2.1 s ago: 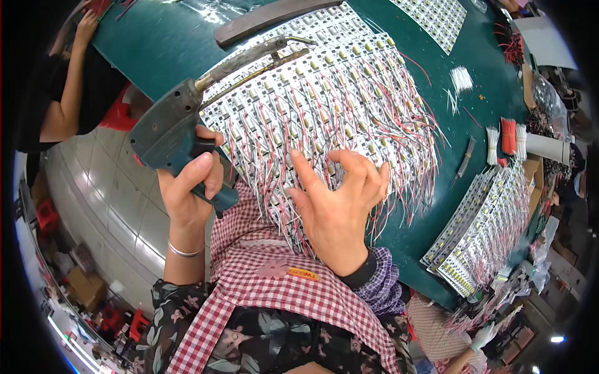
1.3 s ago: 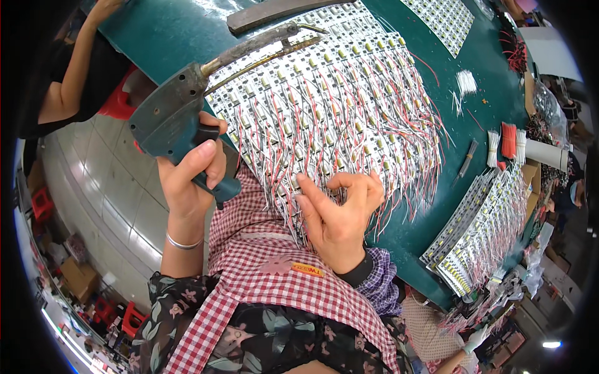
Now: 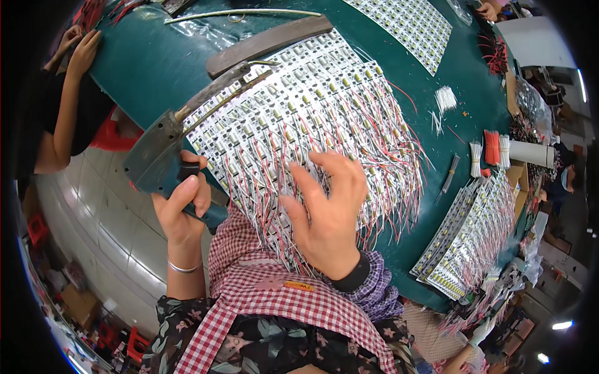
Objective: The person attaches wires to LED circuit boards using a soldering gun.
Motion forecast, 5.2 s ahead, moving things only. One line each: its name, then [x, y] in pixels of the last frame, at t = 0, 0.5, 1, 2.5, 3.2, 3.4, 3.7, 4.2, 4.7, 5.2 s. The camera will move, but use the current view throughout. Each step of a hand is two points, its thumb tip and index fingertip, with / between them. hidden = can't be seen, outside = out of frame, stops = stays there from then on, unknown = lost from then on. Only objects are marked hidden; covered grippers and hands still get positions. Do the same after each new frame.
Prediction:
dark green soldering gun: [161, 154] [155, 152] [155, 149] [137, 113] [174, 125] [177, 123] [161, 110] hidden hidden hidden
LED board panel with red and white wires: [304, 151] [304, 151] [304, 151] [304, 151] [304, 151] [308, 144] [304, 143] [361, 134] [548, 227] [506, 212]
left hand: [191, 178]/[191, 152] [182, 174]/[182, 149] [182, 172]/[181, 148] [155, 118]/[166, 101] [191, 130]/[199, 118] [192, 130]/[202, 119] [156, 130]/[167, 120] [133, 123]/[152, 93] [197, 69]/[220, 44] [229, 51]/[240, 36]
right hand: [280, 201]/[294, 166] [306, 162]/[328, 127] [289, 163]/[310, 117] [471, 299]/[478, 293] [364, 225]/[358, 203] [365, 217]/[357, 201] [353, 211]/[344, 192] [406, 222]/[401, 206] [534, 240]/[535, 234] [500, 209]/[500, 216]

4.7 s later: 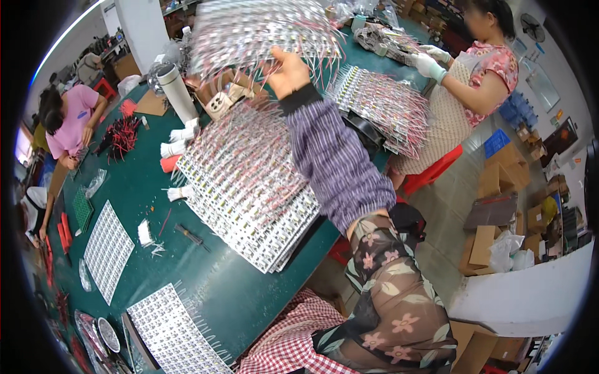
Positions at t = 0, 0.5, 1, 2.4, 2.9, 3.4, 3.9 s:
dark green soldering gun: hidden hidden hidden [130, 370] outside outside outside
LED board panel with red and white wires: [262, 33] [297, 70] [331, 43] [288, 80] stops
LED board panel with red and white wires: [245, 164] [245, 164] [245, 164] [249, 168] [229, 190] [174, 287] [175, 281]
left hand: [137, 370]/[130, 357] [131, 358]/[127, 349] [143, 369]/[142, 362] outside/[139, 368] outside outside outside
right hand: [279, 52]/[272, 52] [290, 82]/[300, 78] [311, 58]/[318, 53] [317, 176]/[314, 173] [269, 214]/[262, 202] [208, 323]/[196, 309] [216, 360]/[207, 357]

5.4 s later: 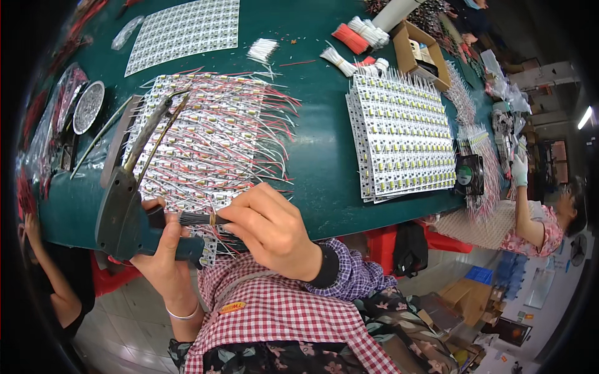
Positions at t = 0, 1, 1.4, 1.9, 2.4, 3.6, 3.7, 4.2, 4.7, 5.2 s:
dark green soldering gun: [126, 213] [104, 238] [153, 237] [176, 284] [204, 289] [192, 315] [190, 316] [183, 318] [177, 316] [176, 312]
gray bundle tied with rubber band: [204, 220] [277, 166] [338, 80] stops
left hand: [172, 218]/[143, 198] [151, 230]/[125, 208] [204, 239]/[173, 218] [198, 279]/[182, 266] [220, 294]/[209, 286] [213, 303]/[202, 295] [209, 304]/[200, 297] [210, 306]/[192, 290] [198, 302]/[179, 288] [195, 300]/[177, 286]
right hand: [231, 227]/[227, 211] [288, 179]/[286, 172] [231, 255]/[223, 239] [250, 210]/[248, 206] [247, 208]/[243, 204] [246, 208]/[243, 204] [246, 208]/[243, 204] [263, 229]/[247, 231] [270, 226]/[260, 228] [272, 226]/[266, 223]

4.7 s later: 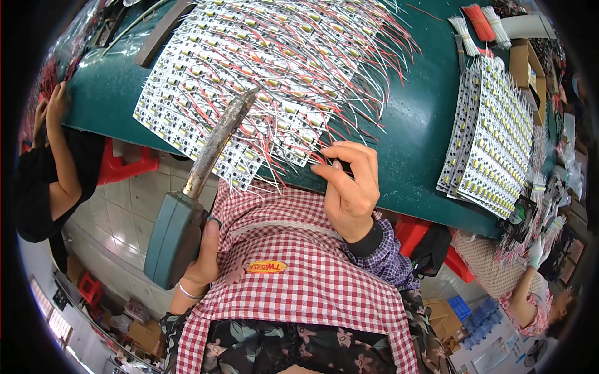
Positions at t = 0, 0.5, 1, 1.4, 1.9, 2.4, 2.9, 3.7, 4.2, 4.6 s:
dark green soldering gun: [175, 236] [175, 229] [148, 199] [132, 178] [124, 165] [128, 135] [127, 125] [124, 129] [121, 133] [116, 142]
left hand: [207, 225]/[190, 202] [204, 221]/[188, 199] [188, 186]/[169, 159] [172, 164]/[156, 142] [168, 155]/[147, 132] [167, 132]/[154, 115] [162, 125]/[152, 110] [159, 127]/[151, 113] [156, 130]/[144, 115] [150, 138]/[137, 121]
right hand: [333, 166]/[323, 164] [336, 168]/[333, 162] [311, 129]/[360, 75] [314, 138]/[363, 85] [299, 98]/[337, 38] [301, 107]/[326, 45] [287, 73]/[307, 17] [288, 75]/[304, 27] [288, 60]/[307, 1] [269, 78]/[273, 29]

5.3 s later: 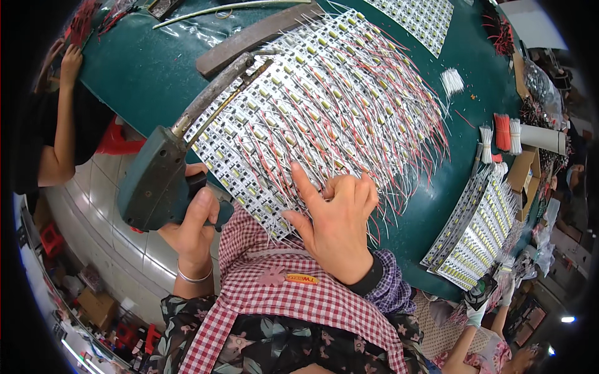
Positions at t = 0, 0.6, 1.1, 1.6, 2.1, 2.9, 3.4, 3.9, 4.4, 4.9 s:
dark green soldering gun: [154, 178] [147, 174] [153, 162] [150, 161] [149, 167] [149, 168] [145, 166] [150, 153] [156, 134] [164, 105]
left hand: [200, 188]/[185, 159] [183, 180]/[172, 154] [188, 169]/[180, 146] [189, 168]/[178, 144] [188, 175]/[174, 148] [189, 174]/[177, 152] [181, 171]/[167, 147] [184, 161]/[176, 139] [187, 151]/[177, 126] [187, 130]/[180, 94]
right hand: [290, 213]/[295, 168] [320, 122]/[345, 81] [345, 85]/[371, 57] [312, 125]/[338, 88] [289, 160]/[307, 114] [272, 212]/[269, 166] [308, 90]/[330, 55] [265, 145]/[285, 97] [285, 185]/[295, 131] [410, 195]/[407, 181]

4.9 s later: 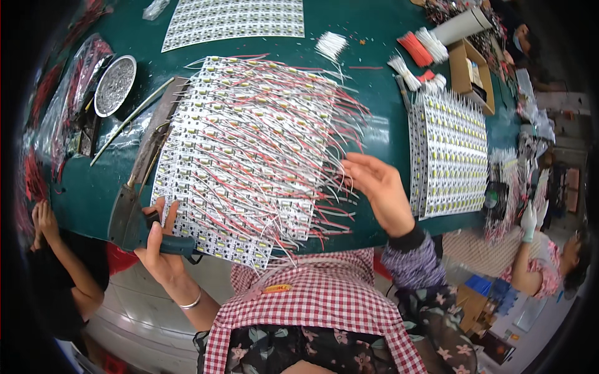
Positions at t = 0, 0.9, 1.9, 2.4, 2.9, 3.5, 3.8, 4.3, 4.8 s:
dark green soldering gun: [129, 218] [121, 211] hidden hidden hidden hidden hidden hidden [101, 216]
LED board panel with red and white wires: [257, 145] [246, 144] [532, 115] [506, 97] [499, 90] [499, 98] [505, 89] [516, 103] [516, 103]
left hand: [154, 225]/[136, 203] [136, 213]/[136, 196] [126, 140]/[129, 112] [133, 104]/[133, 82] [141, 83]/[141, 63] [141, 72]/[141, 54] [140, 63]/[139, 45] [115, 132]/[109, 113] [104, 218]/[103, 197]
right hand: [353, 169]/[347, 157] [294, 160]/[283, 148] [521, 105]/[521, 106] [497, 93]/[492, 95] [487, 80]/[480, 84] [477, 85]/[469, 85] [497, 97]/[498, 103] [488, 133]/[489, 135] [529, 116]/[529, 119]

